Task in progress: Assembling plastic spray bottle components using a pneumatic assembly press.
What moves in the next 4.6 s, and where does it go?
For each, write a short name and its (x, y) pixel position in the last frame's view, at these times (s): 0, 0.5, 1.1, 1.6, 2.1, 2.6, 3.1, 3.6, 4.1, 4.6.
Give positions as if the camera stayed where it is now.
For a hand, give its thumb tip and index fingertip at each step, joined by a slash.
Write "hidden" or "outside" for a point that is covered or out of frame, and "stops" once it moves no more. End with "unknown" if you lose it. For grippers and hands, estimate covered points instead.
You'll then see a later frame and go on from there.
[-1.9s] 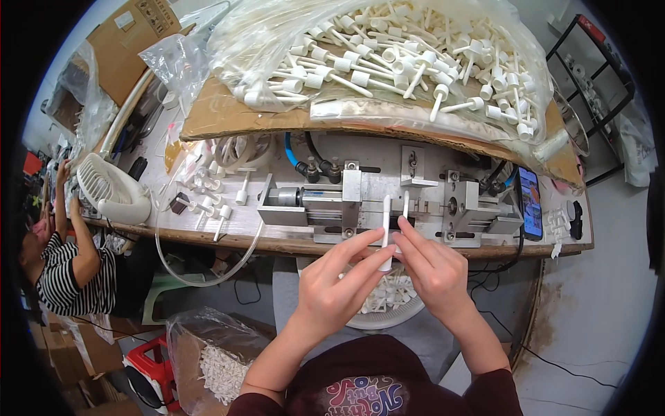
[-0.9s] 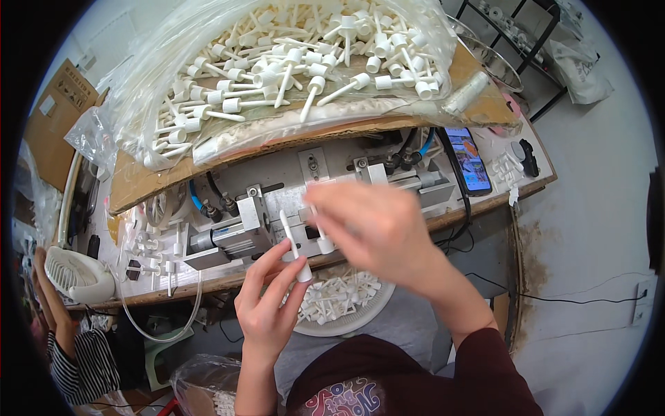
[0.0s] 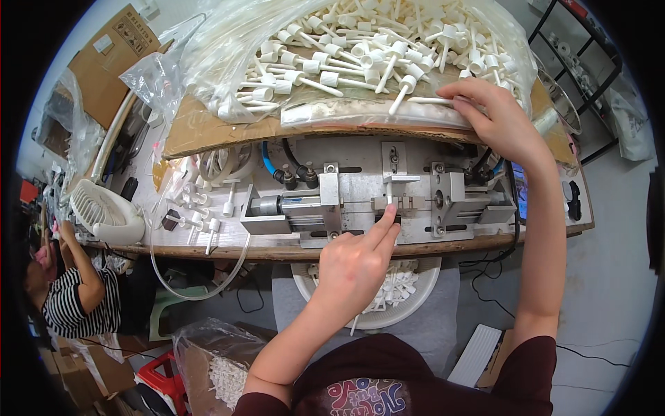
white plastic nozzle with long stem: (434, 101) (437, 95) (396, 227) hidden hidden hidden hidden hidden hidden hidden
white plastic nozzle with long stem: (403, 92) (403, 92) (396, 108) (386, 131) (390, 207) (390, 195) (389, 221) hidden hidden hidden
white plastic nozzle with long stem: hidden hidden hidden (422, 72) (423, 76) (423, 79) (455, 173) (390, 203) (387, 216) hidden
white plastic nozzle with long stem: hidden hidden hidden hidden hidden (398, 93) (398, 93) (391, 119) (374, 206) (390, 195)
left hand: (387, 250)/(392, 231) (392, 249)/(393, 229) (413, 89)/(413, 78) (393, 169)/(397, 133) (385, 256)/(388, 234) (386, 250)/(391, 231) (402, 122)/(398, 83) (400, 158)/(400, 123) (368, 250)/(378, 221) (386, 248)/(391, 229)
right hand: (457, 101)/(445, 90) (463, 97)/(457, 83) (396, 257)/(400, 239) (400, 251)/(397, 235) (414, 54)/(401, 42) (425, 85)/(419, 71) (437, 208)/(443, 182) (397, 251)/(392, 233) (410, 177)/(415, 155) (408, 96)/(418, 82)

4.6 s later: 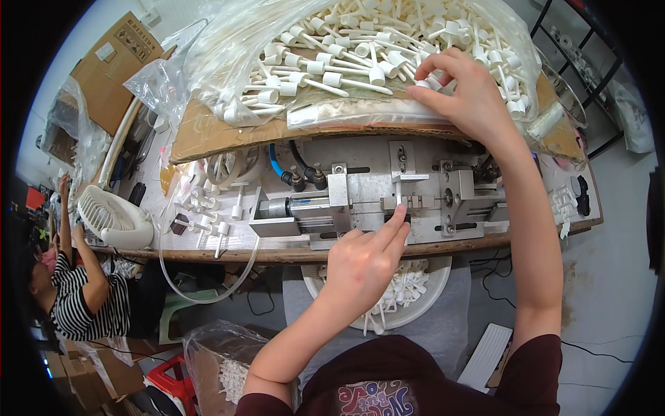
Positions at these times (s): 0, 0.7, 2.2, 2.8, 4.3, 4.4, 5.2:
white plastic nozzle with long stem: (424, 85) (438, 184) hidden hidden hidden hidden hidden
white plastic nozzle with long stem: hidden (406, 166) (398, 198) (398, 197) hidden hidden hidden
white plastic nozzle with long stem: hidden hidden (373, 73) (453, 68) (398, 201) (400, 202) hidden
white plastic nozzle with long stem: hidden hidden hidden (464, 134) (352, 233) (352, 235) (397, 211)
white plastic nozzle with long stem: hidden hidden hidden hidden (337, 277) (338, 276) (344, 257)
left hand: (396, 248)/(401, 228) (428, 223)/(422, 177) (390, 253)/(396, 235) (418, 246)/(416, 215) (351, 259)/(362, 248) (352, 260)/(362, 248) (319, 256)/(344, 244)
right hand: (414, 93)/(423, 79) (419, 231)/(431, 187) (354, 85)/(364, 62) (441, 100)/(439, 66) (398, 248)/(401, 226) (400, 247)/(403, 228) (401, 260)/(403, 240)

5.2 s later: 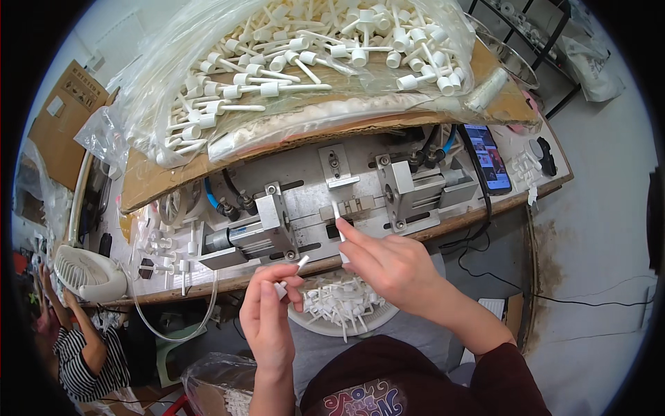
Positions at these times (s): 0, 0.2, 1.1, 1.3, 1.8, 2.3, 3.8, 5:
white plastic nozzle with long stem: (290, 278) (296, 274) (462, 222) (535, 200) (528, 174) hidden hidden hidden
white plastic nozzle with long stem: hidden hidden hidden hidden hidden hidden (266, 84) (340, 197)
white plastic nozzle with long stem: hidden hidden hidden hidden hidden hidden (259, 69) (403, 166)
left hand: (265, 281)/(289, 264) (281, 289)/(287, 259) (393, 314)/(344, 245) (379, 314)/(343, 250) (366, 316)/(342, 268) (357, 316)/(337, 272) (250, 189)/(215, 143) (346, 256)/(347, 236)
right hand: (353, 267)/(350, 247) (354, 260)/(352, 245) (481, 224)/(481, 216) (540, 193)/(539, 193) (525, 176)/(530, 174) (502, 150)/(499, 151) (287, 76)/(277, 68) (425, 198)/(431, 169)

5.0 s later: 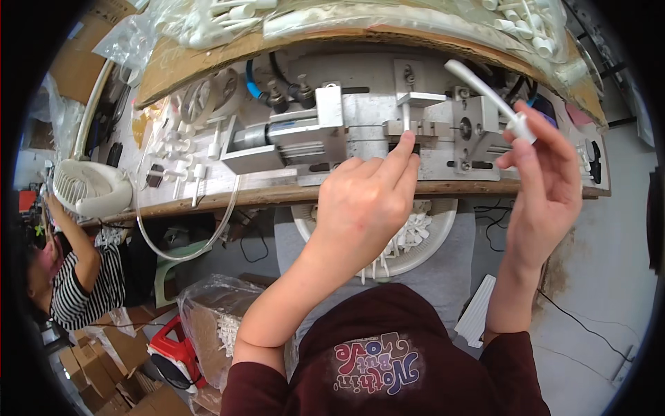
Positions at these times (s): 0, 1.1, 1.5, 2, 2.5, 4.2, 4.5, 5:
white plastic nozzle with long stem: (406, 118) (402, 121) (402, 121) (406, 150) (385, 251) (393, 268) (392, 276) (389, 281)
white plastic nozzle with long stem: (495, 101) (459, 135) (462, 146) (445, 144) (400, 133) hidden hidden hidden
left hand: (398, 186)/(406, 163) (400, 185)/(406, 160) (401, 186)/(407, 161) (401, 208)/(406, 185) (373, 273)/(379, 255) (382, 260)/(373, 271) (380, 252)/(363, 274) (382, 255)/(366, 277)
right hand: (511, 144)/(524, 115) (483, 170)/(481, 135) (459, 185)/(483, 170) (442, 167)/(450, 150) (400, 185)/(399, 152) (392, 274)/(391, 261) (409, 276)/(408, 264) (392, 288)/(398, 284)

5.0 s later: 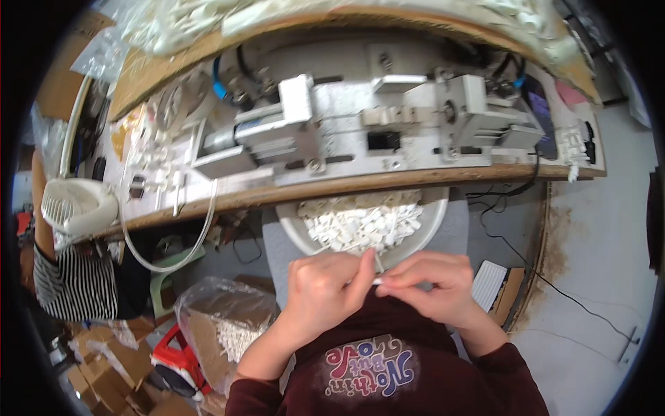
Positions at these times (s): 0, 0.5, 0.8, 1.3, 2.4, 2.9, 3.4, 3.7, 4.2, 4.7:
white plastic nozzle with long stem: (378, 281) (414, 261) (383, 221) (360, 157) (385, 107) (385, 114) hidden hidden hidden hidden
white plastic nozzle with long stem: hidden hidden hidden hidden outside (425, 154) (384, 122) (381, 112) (390, 130) hidden
white plastic nozzle with long stem: hidden hidden hidden hidden outside (454, 158) (489, 158) (497, 154) (419, 146) (380, 113)
left hand: (371, 252)/(356, 275) (403, 294)/(408, 261) (379, 265)/(385, 236) (363, 203)/(364, 168) (390, 179)/(393, 154) (411, 204)/(408, 156) (387, 189)/(392, 160) (387, 181)/(391, 153) (367, 102)/(367, 61) outside
right hand: (384, 286)/(389, 282) (481, 212)/(484, 197) (563, 132)/(555, 123) (552, 75)/(548, 57) outside (444, 159)/(444, 116) (460, 165)/(473, 123) (465, 187)/(490, 128) (421, 192)/(424, 164) (399, 177)/(396, 159)

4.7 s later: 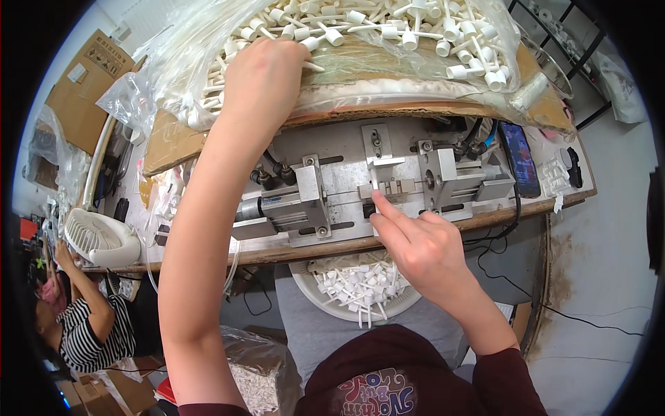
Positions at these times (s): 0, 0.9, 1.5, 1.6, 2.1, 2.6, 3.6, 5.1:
white plastic nozzle with long stem: hidden (402, 227) (391, 224) (385, 217) (375, 178) (376, 180) hidden hidden
white plastic nozzle with long stem: hidden (387, 234) (300, 284) (302, 291) (328, 260) (357, 242) (375, 185) hidden
left hand: (286, 66)/(301, 55) (394, 225)/(404, 210) (279, 258)/(317, 247) (281, 262)/(321, 258) (339, 291)/(323, 223) (359, 280)/(357, 251) (379, 239)/(382, 219) (301, 274)/(285, 263)
right hand: (392, 236)/(389, 222) (411, 272)/(398, 252) (394, 260)/(395, 240) (391, 253)/(389, 233) (393, 235)/(385, 221) (393, 242)/(390, 230) (375, 300)/(372, 283) (365, 286)/(352, 266)

